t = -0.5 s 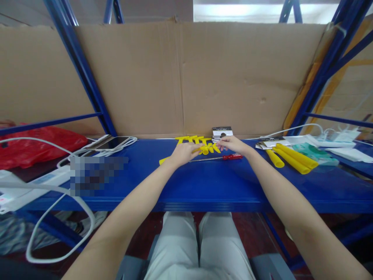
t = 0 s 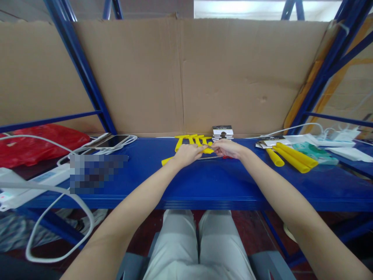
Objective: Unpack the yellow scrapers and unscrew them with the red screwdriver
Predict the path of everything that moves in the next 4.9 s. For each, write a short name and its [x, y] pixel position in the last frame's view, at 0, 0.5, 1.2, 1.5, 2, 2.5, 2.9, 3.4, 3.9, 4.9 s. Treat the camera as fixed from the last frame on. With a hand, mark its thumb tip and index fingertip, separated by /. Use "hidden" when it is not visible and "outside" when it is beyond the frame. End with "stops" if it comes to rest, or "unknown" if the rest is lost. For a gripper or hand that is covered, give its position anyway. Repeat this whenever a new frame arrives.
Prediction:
metal scraper blade: [210, 146] [238, 147] [237, 146] [235, 145] [236, 145] [236, 145] [236, 145] [237, 144] hidden hidden
small yellow clamp plate: [206, 147] [206, 148] [206, 148] [206, 147] [206, 148] [205, 148] [205, 148] [204, 146] [213, 142] [216, 144]
left hand: [201, 153]/[205, 146] [200, 151]/[204, 145] [200, 152]/[204, 145] [199, 151]/[204, 145] [199, 151]/[203, 144] [199, 151]/[204, 145] [199, 151]/[204, 145] [200, 149]/[203, 143] [200, 145]/[195, 149] [197, 144]/[192, 147]
right hand: [210, 147]/[213, 148] [239, 146]/[242, 152] [234, 149]/[241, 153] [234, 151]/[239, 152] [236, 149]/[240, 150] [236, 148]/[240, 148] [235, 148]/[240, 147] [237, 149]/[241, 147] [210, 144]/[207, 138] [219, 141]/[218, 140]

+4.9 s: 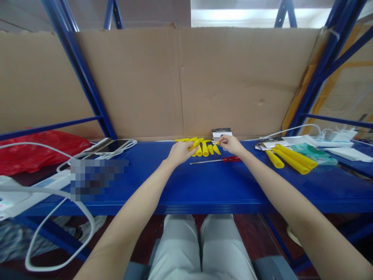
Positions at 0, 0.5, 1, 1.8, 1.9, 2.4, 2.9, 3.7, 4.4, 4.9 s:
yellow scraper: [186, 152] [184, 151] [186, 151] [186, 156] [186, 158] [208, 143] [166, 145] [171, 146] stops
yellow scraper: [296, 156] [296, 156] [296, 156] [296, 156] [296, 156] [296, 156] [296, 156] [296, 156] [296, 154] [269, 152]
black and white packaging card: [272, 144] [272, 144] [272, 144] [272, 144] [272, 144] [272, 144] [272, 144] [272, 144] [272, 144] [249, 141]
left hand: [197, 147]/[192, 151] [197, 146]/[191, 151] [197, 149]/[193, 151] [199, 157]/[195, 159] [200, 158]/[197, 159] [198, 152]/[196, 148] [168, 141]/[165, 142] [174, 144]/[173, 143] [189, 146]/[192, 147] [189, 146]/[192, 145]
right hand: [219, 143]/[218, 143] [218, 147]/[211, 146] [221, 149]/[214, 145] [199, 151]/[200, 151] [198, 150]/[202, 151] [224, 131]/[225, 133] [219, 130]/[217, 135] [221, 138]/[221, 141] [278, 147]/[279, 145] unknown

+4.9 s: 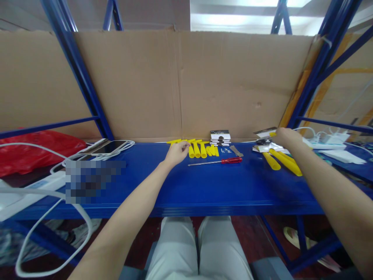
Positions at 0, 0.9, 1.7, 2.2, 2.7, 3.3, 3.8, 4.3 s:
yellow scraper: [267, 154] [207, 148] [201, 150] [172, 145] [175, 157] [180, 162] stops
black and white packaging card: [245, 143] [198, 138] [191, 141] [194, 157] [213, 138] [218, 135] stops
left hand: [187, 147]/[190, 146] [195, 141]/[196, 139] [180, 129]/[190, 133] [161, 129]/[170, 131] [182, 144]/[173, 135] [192, 149]/[179, 136] stops

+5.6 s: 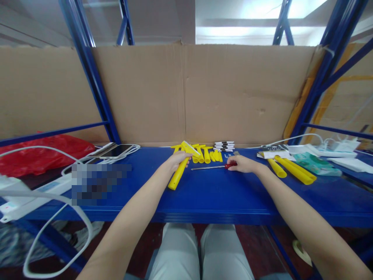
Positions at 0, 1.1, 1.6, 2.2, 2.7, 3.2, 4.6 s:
red screwdriver: [226, 166] [226, 156] [226, 155] [223, 158] [222, 159] [222, 159] [224, 163]
left hand: [192, 155]/[191, 155] [191, 155]/[191, 155] [191, 156]/[191, 155] [188, 158]/[188, 159] [187, 158]/[187, 158] [187, 159]/[187, 160] [188, 163]/[189, 162]
right hand: [228, 168]/[228, 167] [229, 158]/[229, 157] [228, 157]/[227, 156] [227, 160]/[224, 156] [222, 160]/[223, 160] [222, 160]/[223, 157] [226, 166]/[227, 165]

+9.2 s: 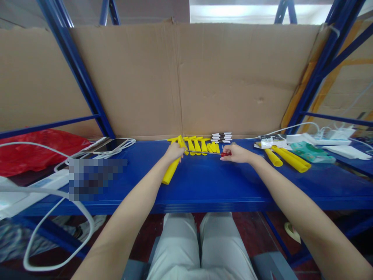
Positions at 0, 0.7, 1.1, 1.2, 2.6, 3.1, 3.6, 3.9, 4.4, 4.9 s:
right hand: [220, 159]/[225, 156] [220, 158]/[225, 156] [221, 158]/[225, 156] [221, 158]/[225, 156] [224, 156]/[226, 157] [225, 156]/[225, 157] [224, 156]/[226, 157] [226, 158]/[228, 157] [226, 163]/[228, 159] [201, 162]/[198, 158]

